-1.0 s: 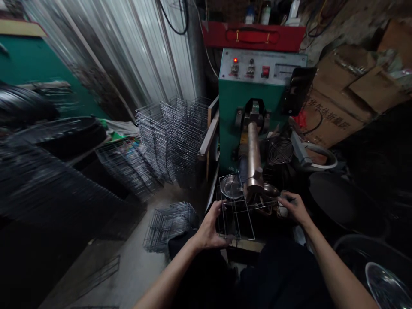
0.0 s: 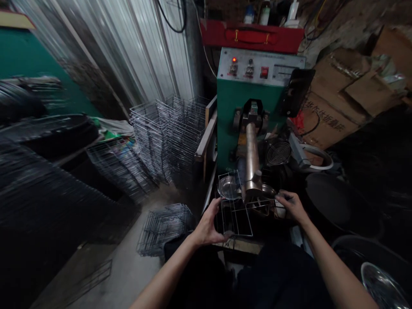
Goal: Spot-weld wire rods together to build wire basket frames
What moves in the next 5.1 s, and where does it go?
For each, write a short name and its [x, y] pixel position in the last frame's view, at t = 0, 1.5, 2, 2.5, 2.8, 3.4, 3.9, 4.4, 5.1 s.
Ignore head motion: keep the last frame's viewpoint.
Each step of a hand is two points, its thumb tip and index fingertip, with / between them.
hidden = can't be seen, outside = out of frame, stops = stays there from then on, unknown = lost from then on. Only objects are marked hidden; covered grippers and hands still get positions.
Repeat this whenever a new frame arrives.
wire basket frame: [236, 208] [237, 216] [225, 221] [222, 231] [234, 233] [235, 227] [237, 225] [238, 222] [236, 235]
U-shaped wire rod: hidden hidden [286, 215] [275, 217] [261, 218] [256, 213] [256, 210] [256, 209] [259, 214]
left hand: [229, 234]/[224, 199] [231, 244]/[226, 213] [217, 255]/[213, 218] [213, 267]/[210, 224] [223, 269]/[218, 225] [227, 263]/[221, 220] [229, 253]/[223, 215] [230, 254]/[225, 213] [230, 269]/[221, 224]
right hand: [276, 197]/[281, 203] outside [339, 210]/[343, 217] [315, 202]/[327, 216] [284, 207]/[294, 218] [275, 203]/[285, 212] [275, 198]/[283, 206] [276, 198]/[286, 205] [293, 217]/[291, 220]

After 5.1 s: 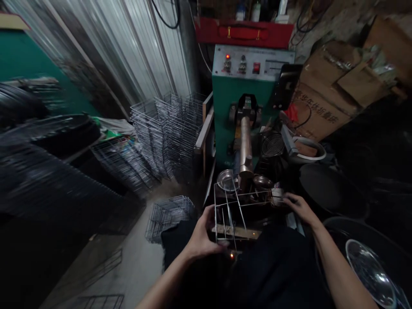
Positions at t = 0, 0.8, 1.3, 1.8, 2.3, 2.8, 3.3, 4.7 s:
wire basket frame: [233, 215] [230, 227] [234, 211] [235, 204] [235, 205] [235, 202] [233, 197] [249, 308]
U-shaped wire rod: [254, 198] [252, 215] [251, 199] [250, 193] [253, 194] [251, 195] [248, 190] hidden
left hand: [227, 239]/[219, 206] [225, 269]/[216, 217] [229, 242]/[220, 201] [230, 232]/[222, 194] [230, 236]/[224, 195] [231, 230]/[223, 195] [229, 223]/[220, 190] [198, 254]/[201, 240]
right hand: [283, 198]/[282, 202] [273, 211]/[275, 212] [267, 187]/[275, 194] [266, 183]/[275, 190] [277, 186]/[276, 187] [264, 188]/[269, 194] [259, 182]/[265, 187] [261, 216]/[255, 215]

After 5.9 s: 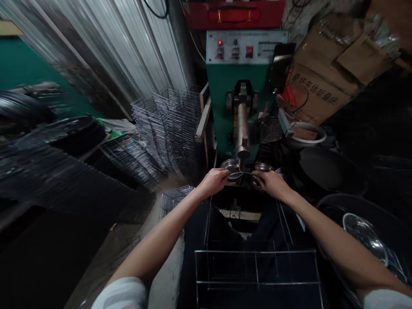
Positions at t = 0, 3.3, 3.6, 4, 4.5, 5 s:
wire basket frame: [254, 257] hidden [226, 219] [223, 201] [219, 195] [215, 191]
right hand: [255, 178]/[250, 174] [350, 233]/[352, 234] unknown

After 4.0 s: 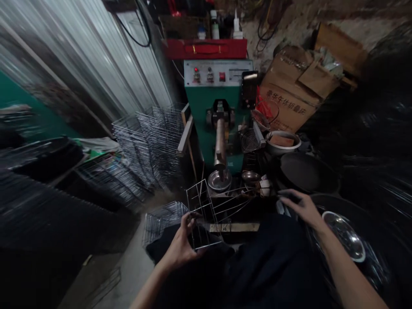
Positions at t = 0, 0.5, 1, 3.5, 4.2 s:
wire basket frame: [206, 215] [203, 208] [199, 204] [187, 191] [175, 187]
left hand: [204, 246]/[194, 213] [195, 240]/[190, 206] [193, 235]/[188, 204] [184, 231]/[173, 192] [176, 220]/[164, 185]
right hand: [284, 199]/[281, 197] [236, 195]/[228, 193] [228, 190]/[221, 188] [237, 198]/[228, 195] [233, 192]/[223, 190]

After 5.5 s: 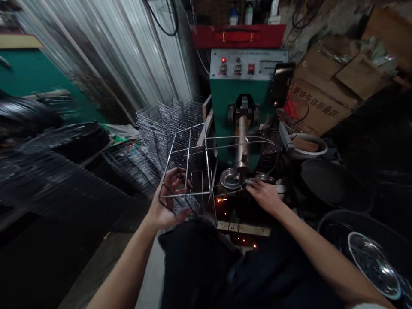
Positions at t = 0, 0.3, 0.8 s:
left hand: [193, 210]/[185, 172] [192, 200]/[185, 164] [190, 195]/[185, 161]

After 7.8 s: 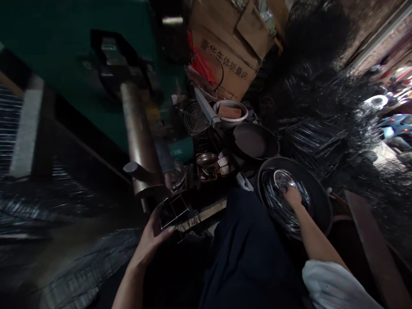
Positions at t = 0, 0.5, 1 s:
wire basket frame: [175, 210] [175, 217] [170, 218]
left hand: [174, 222]/[165, 202] [180, 232]/[166, 205] [176, 229]/[159, 206]

